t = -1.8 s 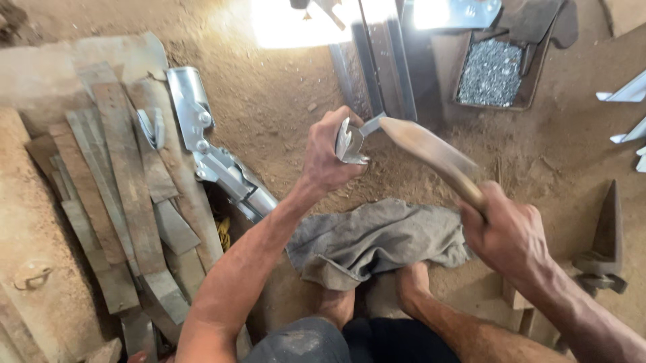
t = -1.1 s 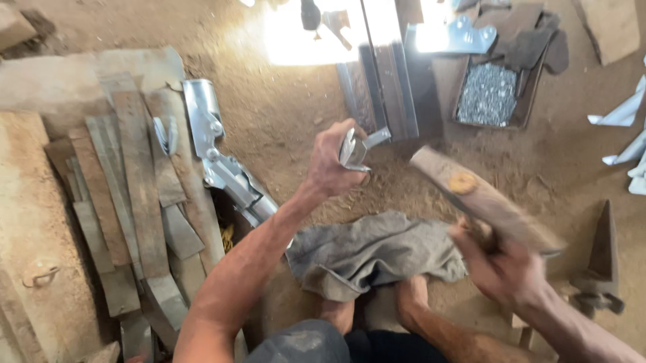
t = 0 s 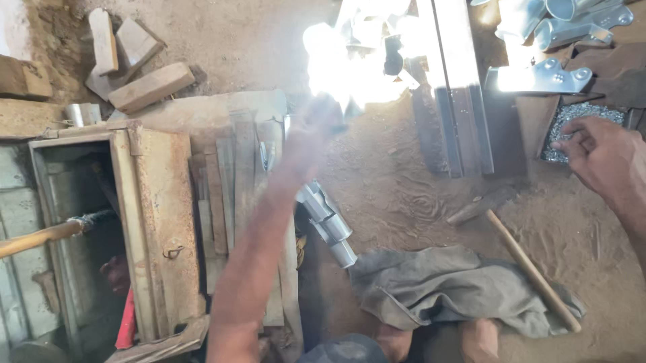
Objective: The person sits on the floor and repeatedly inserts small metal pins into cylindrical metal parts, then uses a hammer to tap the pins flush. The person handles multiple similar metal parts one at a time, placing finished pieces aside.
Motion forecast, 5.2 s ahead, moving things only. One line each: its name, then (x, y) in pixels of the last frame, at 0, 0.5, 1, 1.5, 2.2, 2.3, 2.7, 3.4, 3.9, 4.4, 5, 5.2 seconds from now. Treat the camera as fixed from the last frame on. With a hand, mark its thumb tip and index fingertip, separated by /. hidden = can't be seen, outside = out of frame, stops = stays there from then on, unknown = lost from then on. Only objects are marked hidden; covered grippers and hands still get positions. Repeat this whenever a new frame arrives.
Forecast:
wooden-handled hammer: (513, 245) (513, 245) (513, 245) (513, 245) (513, 245) (513, 245) (513, 245) (507, 237) (567, 251) (550, 245) (624, 305) (551, 246)
cylindrical metal part with bracket: (328, 86) (351, 68) hidden hidden hidden hidden hidden hidden hidden hidden hidden hidden
cylindrical metal part with bracket: (305, 136) (314, 129) (416, 248) (434, 258) (448, 260) (447, 256) (444, 255) (439, 217) (447, 196) stops
left hand: (335, 107)/(321, 94) (328, 135)/(315, 117) (406, 209)/(431, 206) (442, 259)/(435, 209) (442, 245)/(451, 216) (442, 246)/(452, 218) (429, 239)/(452, 218) (443, 222)/(439, 185) (453, 201)/(444, 162) stops
right hand: (559, 142)/(568, 133) (594, 151)/(590, 148) (456, 183)/(466, 179) (457, 231)/(458, 217) (464, 250)/(463, 244) (463, 251)/(463, 244) (460, 251)/(459, 240) (520, 263)/(535, 244) (568, 302)/(589, 308) (546, 267)/(566, 277) (563, 278)/(582, 284) (553, 278)/(564, 266)

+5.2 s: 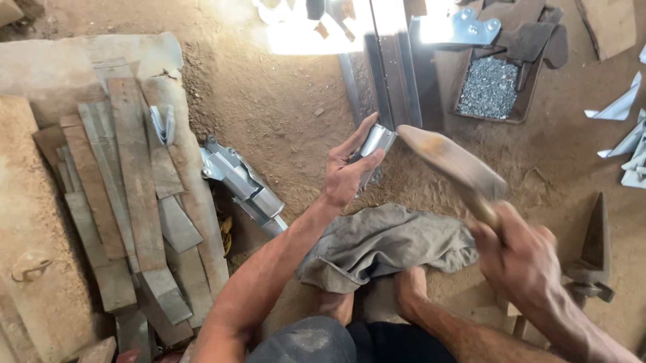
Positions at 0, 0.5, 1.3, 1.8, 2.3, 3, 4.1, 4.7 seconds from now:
wooden-handled hammer: (470, 190) (451, 183) (598, 272) (443, 192) stops
cylindrical metal part with bracket: (374, 148) (373, 148) (375, 147) (365, 152) (364, 174) (362, 185) (360, 219) (345, 245)
small metal pin: hidden hidden hidden hidden hidden (401, 140) (324, 109) (335, 154)
left hand: (381, 154)/(373, 115) (380, 153)/(373, 114) (380, 152)/(372, 114) (371, 173)/(349, 125) (362, 197)/(356, 147) (365, 189)/(364, 162) (357, 224)/(359, 197) (353, 250)/(344, 219)
right hand: (472, 218)/(477, 206) (462, 212)/(476, 221) (564, 276)/(561, 262) (480, 181)/(484, 176) (491, 91)/(493, 93) (402, 146)/(401, 139) (321, 106)/(325, 103) (335, 159)/(337, 151)

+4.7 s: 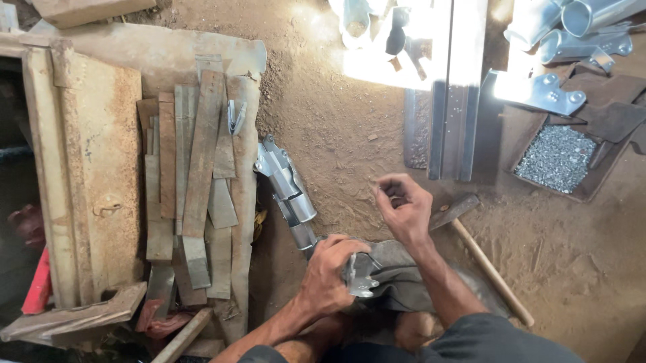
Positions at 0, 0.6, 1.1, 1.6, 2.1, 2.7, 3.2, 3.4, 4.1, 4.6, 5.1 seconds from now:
wooden-handled hammer: (472, 246) (472, 246) (472, 246) (472, 246) (468, 244) (503, 268) (501, 239) (514, 264) (518, 284) (501, 233) (504, 241)
cylindrical metal part with bracket: (360, 274) (395, 221) (399, 214) (400, 212) (392, 215) (399, 187) (402, 182) (402, 179) (403, 177) stops
small metal pin: (376, 184) (436, 170) stops
left hand: (367, 282)/(366, 249) (406, 233)/(403, 203) (400, 217)/(408, 195) (393, 214)/(412, 194) (404, 229)/(411, 196) (407, 196)/(411, 178) (405, 194)/(410, 175) (405, 193)/(411, 174) stops
right hand: (374, 189)/(377, 182) (439, 170)/(442, 164) (417, 218)/(412, 195) (409, 195)/(413, 182) (447, 239)/(464, 222) (501, 319)/(517, 305) (511, 286)/(521, 297) (518, 287)/(525, 287) (502, 284)/(513, 288) (509, 282)/(523, 287) (488, 258)/(501, 259)

